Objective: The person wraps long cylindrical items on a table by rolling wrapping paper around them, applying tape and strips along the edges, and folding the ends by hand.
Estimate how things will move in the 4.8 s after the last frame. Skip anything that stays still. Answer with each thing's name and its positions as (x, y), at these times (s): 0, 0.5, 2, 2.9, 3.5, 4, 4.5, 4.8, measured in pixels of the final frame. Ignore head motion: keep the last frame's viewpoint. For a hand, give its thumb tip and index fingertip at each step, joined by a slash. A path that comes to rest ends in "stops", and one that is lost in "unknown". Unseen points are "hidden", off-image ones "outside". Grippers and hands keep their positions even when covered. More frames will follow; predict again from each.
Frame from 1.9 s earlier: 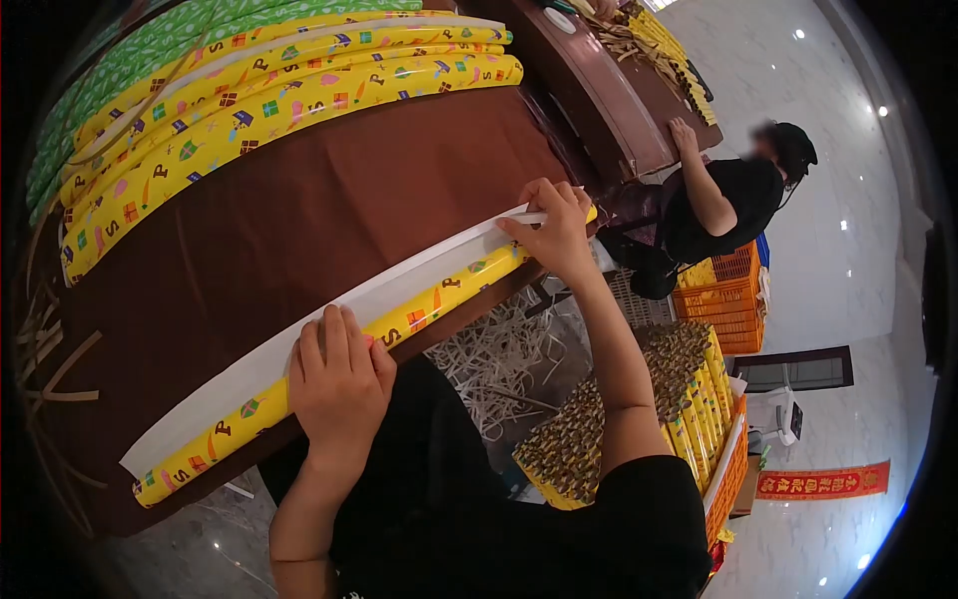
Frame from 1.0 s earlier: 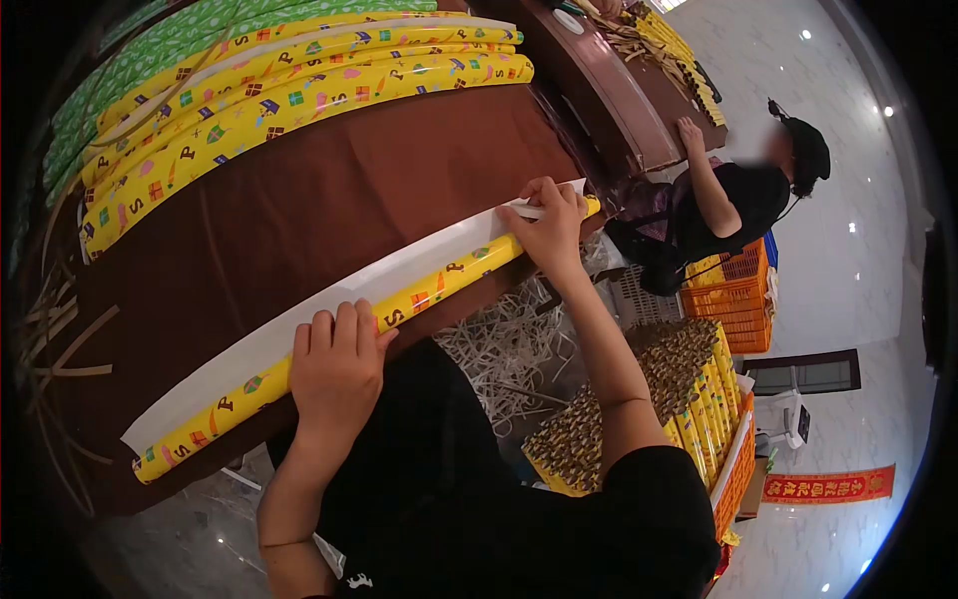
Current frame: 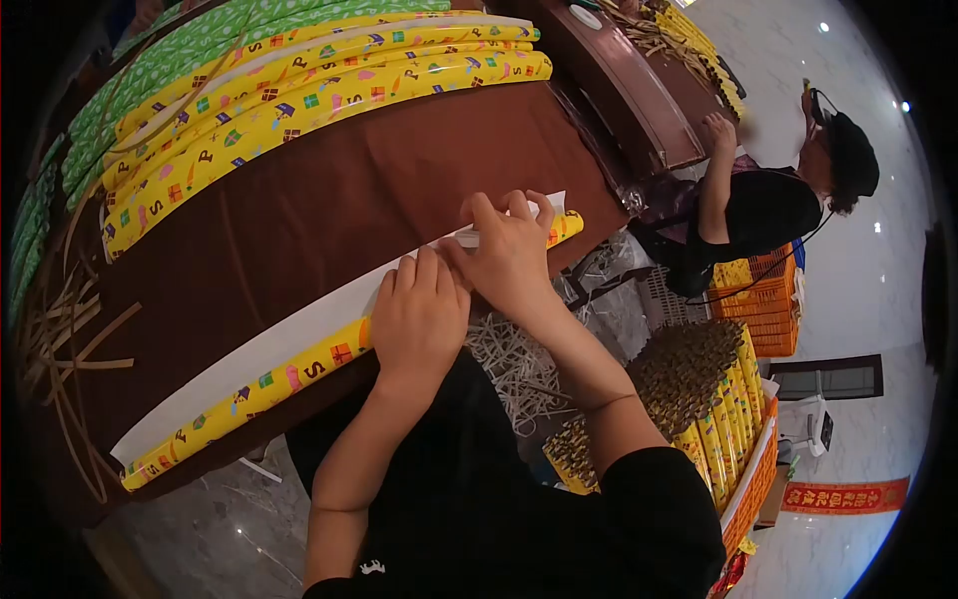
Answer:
yellow patterned wrapping paper roll: (371, 326) (399, 313) (439, 295) (462, 280) (469, 278) (460, 279) stops
white tape roll: (470, 237) (584, 200) hidden (582, 194) (576, 195) (573, 178) (574, 180) (588, 178)
left hand: (452, 280)/(436, 262) (447, 278)/(432, 254) (524, 203)/(519, 189) (546, 197)/(540, 194) stops
right hand: (449, 241)/(468, 218) (556, 207)/(574, 191) (554, 202)/(562, 184) (570, 191)/(587, 180) (567, 203)/(571, 195) (564, 204)/(570, 198) (569, 201)/(571, 195) (583, 195)/(589, 185)

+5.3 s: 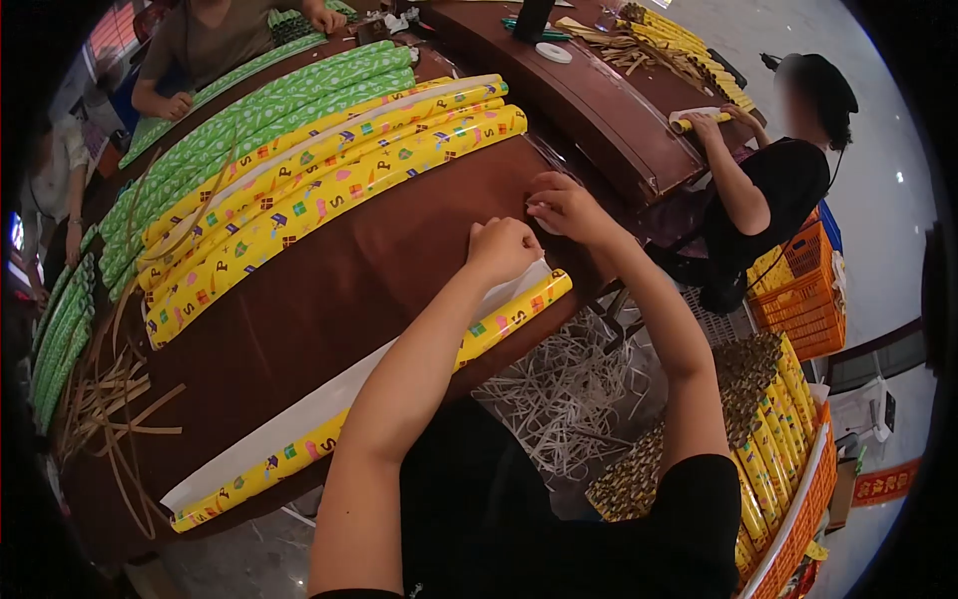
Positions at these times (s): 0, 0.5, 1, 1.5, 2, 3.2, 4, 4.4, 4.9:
yellow patterned wrapping paper roll: (412, 374) (395, 386) (387, 392) (373, 399) (375, 403) (342, 406) (367, 395) (362, 408) (358, 403)
white tape roll: (546, 220) (553, 220) (545, 211) (517, 186) stops
left hand: (535, 256)/(531, 259) (538, 255)/(532, 255) (537, 257)/(533, 255) (511, 188)/(519, 204) (635, 328)/(613, 309) (300, 460)/(270, 445) (296, 466)/(271, 449) (215, 469)/(189, 460) (210, 472)/(187, 453)
right hand: (532, 217)/(531, 205) (529, 215)/(540, 203) (536, 218)/(535, 176) (519, 230)/(529, 215) (481, 358)/(463, 337) (399, 336)/(386, 303) (217, 454)/(214, 450) (213, 459)/(206, 455) (211, 470)/(206, 466)

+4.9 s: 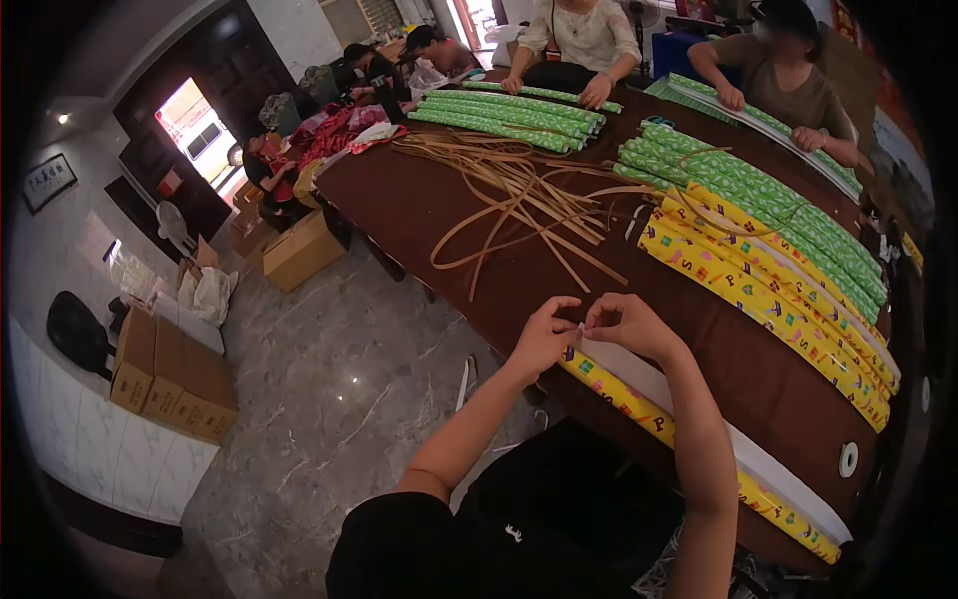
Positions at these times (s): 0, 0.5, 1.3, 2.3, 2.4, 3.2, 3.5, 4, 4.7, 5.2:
yellow patterned wrapping paper roll: (696, 446) (705, 454) (706, 455) (717, 458) (727, 464) (730, 466) (729, 461) (720, 457) (725, 449) (728, 452)
white tape backing strip: (582, 328) (579, 331) (585, 328) (749, 328) (813, 350) hidden hidden hidden hidden hidden
long brown paper strip: (748, 234) (748, 234) (748, 234) (748, 234) (748, 234) (748, 234) (748, 234) (752, 241) (680, 440) (663, 442)
left hand: (578, 335)/(579, 305) (578, 336)/(574, 304) (580, 332)/(573, 303) (673, 448)/(681, 426) (673, 448)/(683, 427) (673, 446)/(689, 423) (675, 446)/(690, 420) (674, 445)/(685, 419) (687, 425)/(710, 402) (686, 427)/(705, 411)
right hand: (589, 337)/(590, 332) (584, 335)/(589, 325) (590, 328)/(591, 326) (763, 223)/(755, 233) (856, 196)/(845, 202) unknown

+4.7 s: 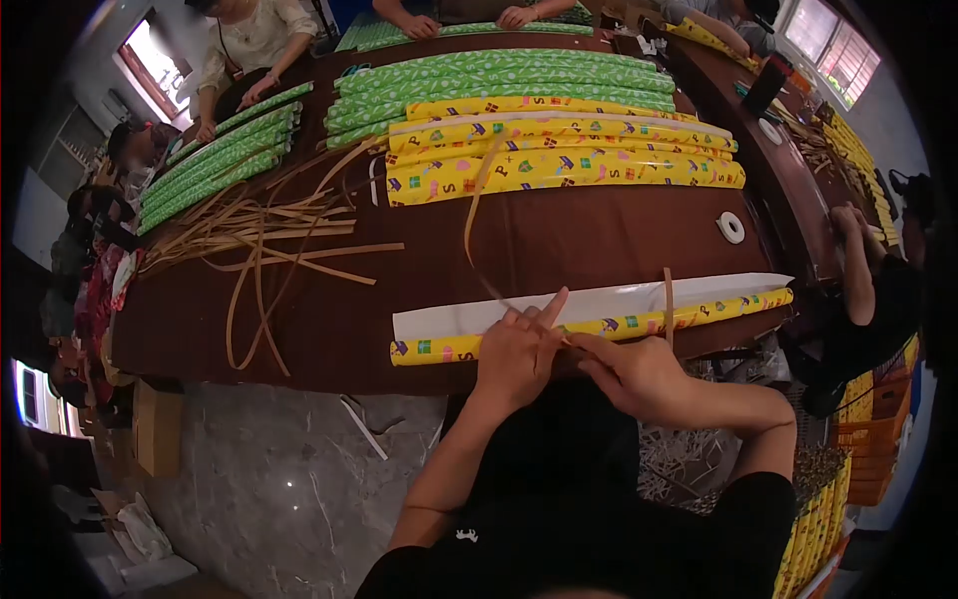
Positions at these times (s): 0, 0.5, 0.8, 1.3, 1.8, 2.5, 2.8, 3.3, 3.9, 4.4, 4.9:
long brown paper strip: (563, 338) (554, 347) (550, 345) (557, 344) (578, 315) (512, 360) (505, 369) (559, 336) (579, 336) (576, 342) (575, 343)
left hand: (559, 330)/(563, 293) (559, 329)/(565, 301) (560, 329)/(565, 301) (572, 342)/(559, 307) (507, 315)/(505, 313) (383, 308)/(379, 298) (378, 319)/(370, 304) (382, 318)/(378, 312) (392, 325)/(387, 319) stops
right hand: (587, 367)/(574, 334) (573, 220)/(567, 247) (516, 160)/(511, 182) (504, 181)/(488, 194) (485, 261)/(484, 290) (471, 302)/(467, 290) (483, 299)/(467, 286) (469, 315)/(471, 312) stops

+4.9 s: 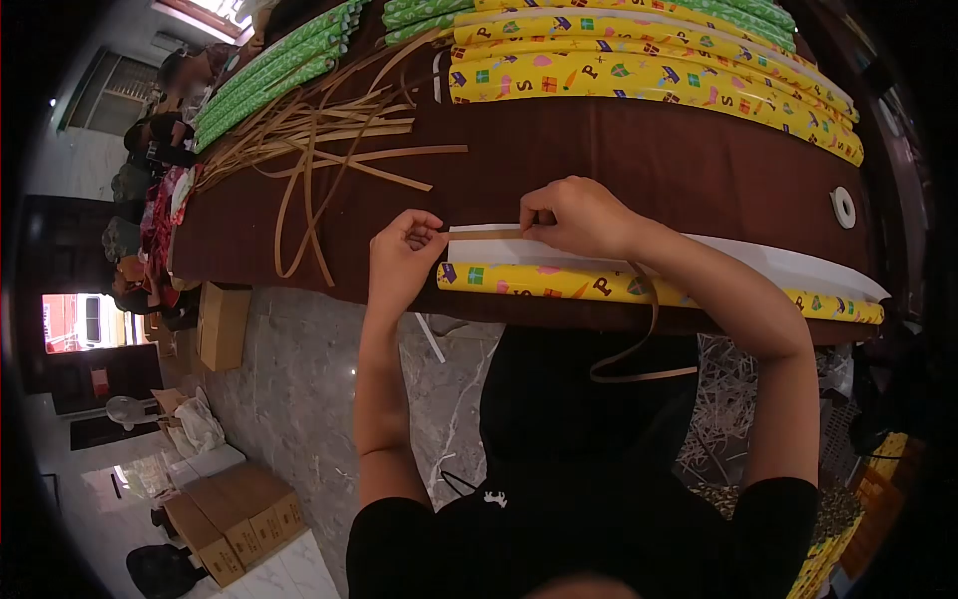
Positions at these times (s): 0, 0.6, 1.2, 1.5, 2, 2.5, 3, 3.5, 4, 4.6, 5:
long brown paper strip: (653, 297) (640, 294) (640, 295) (639, 294) (635, 296) (626, 290) (704, 286) (698, 281) (694, 279) (692, 284) (715, 253)
left hand: (444, 234)/(438, 227) (443, 233)/(438, 227) (445, 233)/(439, 224) (439, 230)/(438, 213) (523, 262)/(520, 238) (526, 266)/(520, 239) (525, 265)/(526, 239) (525, 265)/(526, 239) (559, 267)/(550, 238) (658, 279)/(649, 248) (658, 279)/(650, 243)
right hand: (533, 236)/(533, 230) (536, 235)/(533, 232) (534, 236)/(533, 233) (534, 237)/(533, 231) (528, 243)/(528, 209) (561, 246)/(557, 220) (667, 248)/(681, 226) (664, 247)/(679, 224) (661, 247)/(676, 222) (671, 246)/(686, 217) (765, 280)/(768, 279)

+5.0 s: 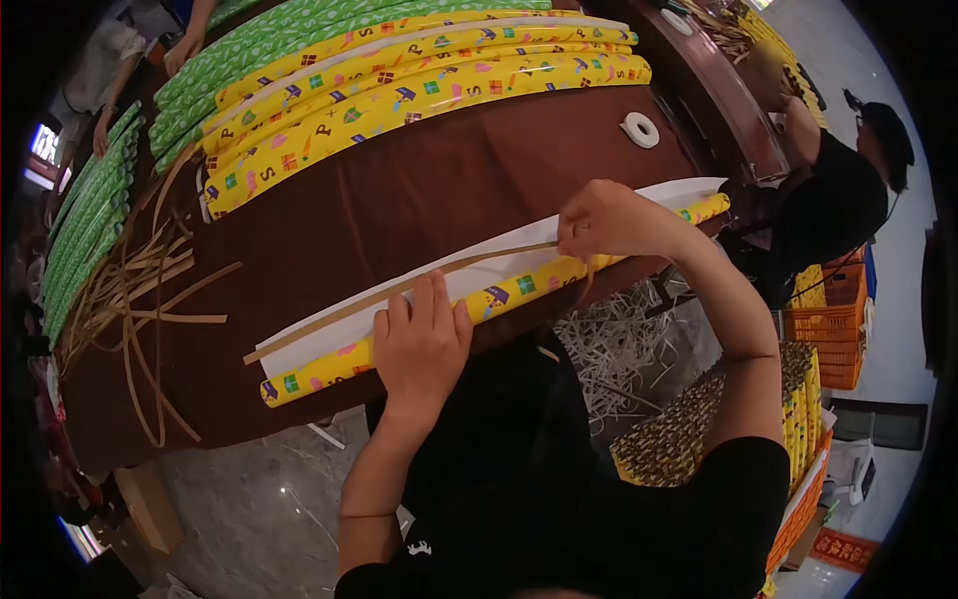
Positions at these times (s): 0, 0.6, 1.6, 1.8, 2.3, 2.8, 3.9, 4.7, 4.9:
yellow patterned wrapping paper roll: (491, 299) (491, 299) (491, 299) (491, 299) (491, 299) (504, 310) (461, 314) (445, 317) (435, 330)
long brown paper strip: (501, 252) (535, 258) (528, 244) (530, 245) (526, 243) (493, 263) (450, 283) (435, 290) (430, 307)
left hand: (456, 305)/(432, 276) (390, 339)/(380, 308) (381, 342)/(371, 309) (382, 341)/(371, 310) (382, 341)/(370, 310) (389, 341)/(374, 311) (401, 357)/(385, 321) (397, 353)/(382, 322) (401, 359)/(384, 340)
right hand: (567, 249)/(571, 245) (726, 212)/(714, 213) (679, 193)/(680, 190) (678, 194)/(680, 190) (680, 189)/(698, 173) (583, 248)/(589, 242) (551, 291)/(529, 254) (517, 267)/(509, 256) (521, 278)/(519, 274)

